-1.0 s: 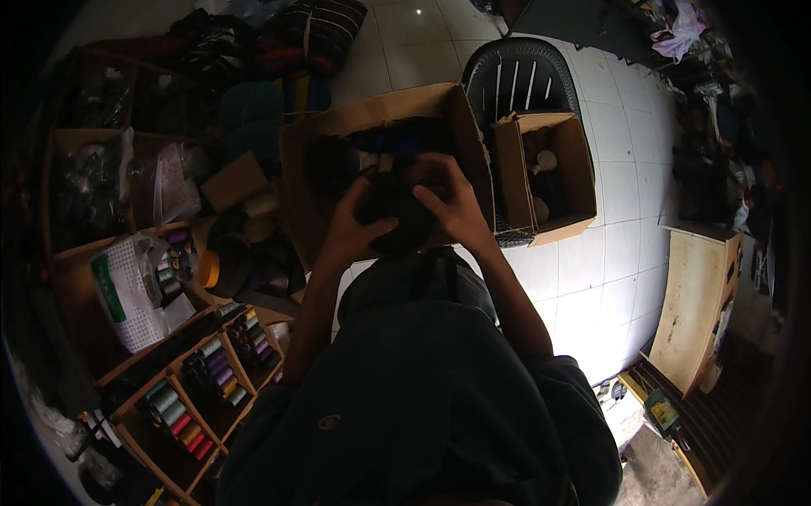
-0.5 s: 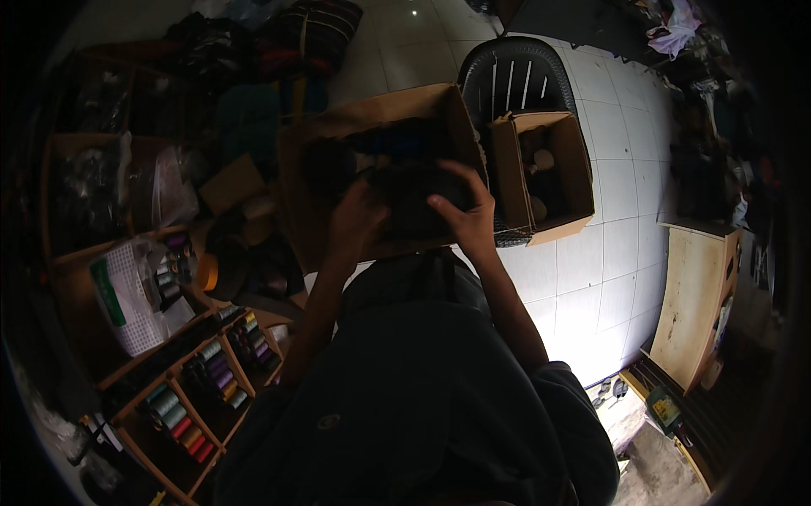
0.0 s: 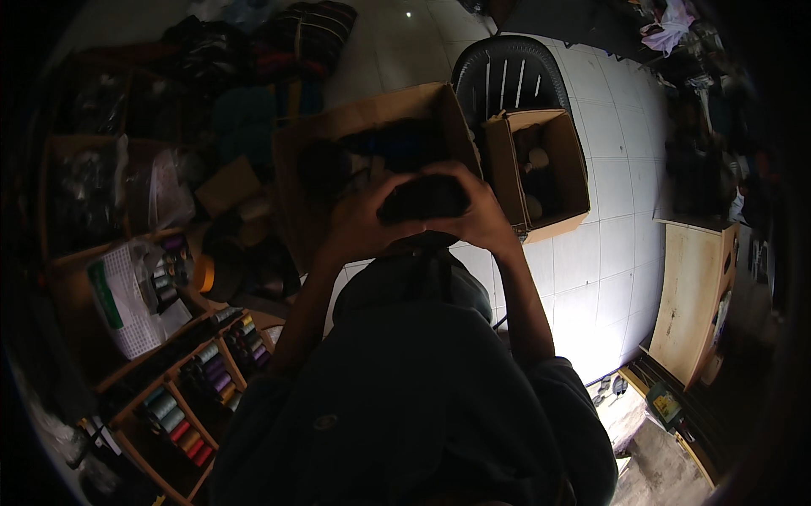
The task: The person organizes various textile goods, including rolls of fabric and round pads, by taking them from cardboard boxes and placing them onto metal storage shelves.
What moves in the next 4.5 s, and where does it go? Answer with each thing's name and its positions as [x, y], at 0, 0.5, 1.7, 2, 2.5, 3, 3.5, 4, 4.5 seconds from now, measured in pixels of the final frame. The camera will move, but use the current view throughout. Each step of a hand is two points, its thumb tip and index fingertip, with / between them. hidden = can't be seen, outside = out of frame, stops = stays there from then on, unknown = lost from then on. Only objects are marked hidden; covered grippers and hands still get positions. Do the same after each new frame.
black roll of fabric tape: [423, 205] [434, 206] [395, 197] [406, 206] [424, 199] [431, 211] [430, 220] [441, 237] [437, 239]
left hand: [420, 226]/[411, 179] [414, 203]/[400, 185] [388, 198]/[372, 160] [403, 220]/[401, 175] [426, 212]/[412, 167] [428, 175]/[432, 162] [413, 172]/[417, 172] [437, 196]/[440, 189] [427, 200]/[429, 199]
right hand: [423, 223]/[427, 172] [435, 199]/[446, 171] [452, 194]/[444, 179] [452, 190]/[443, 161] [446, 187]/[447, 164] [430, 206]/[451, 176] [431, 217]/[443, 197] [445, 209]/[447, 197] [444, 216]/[445, 207]

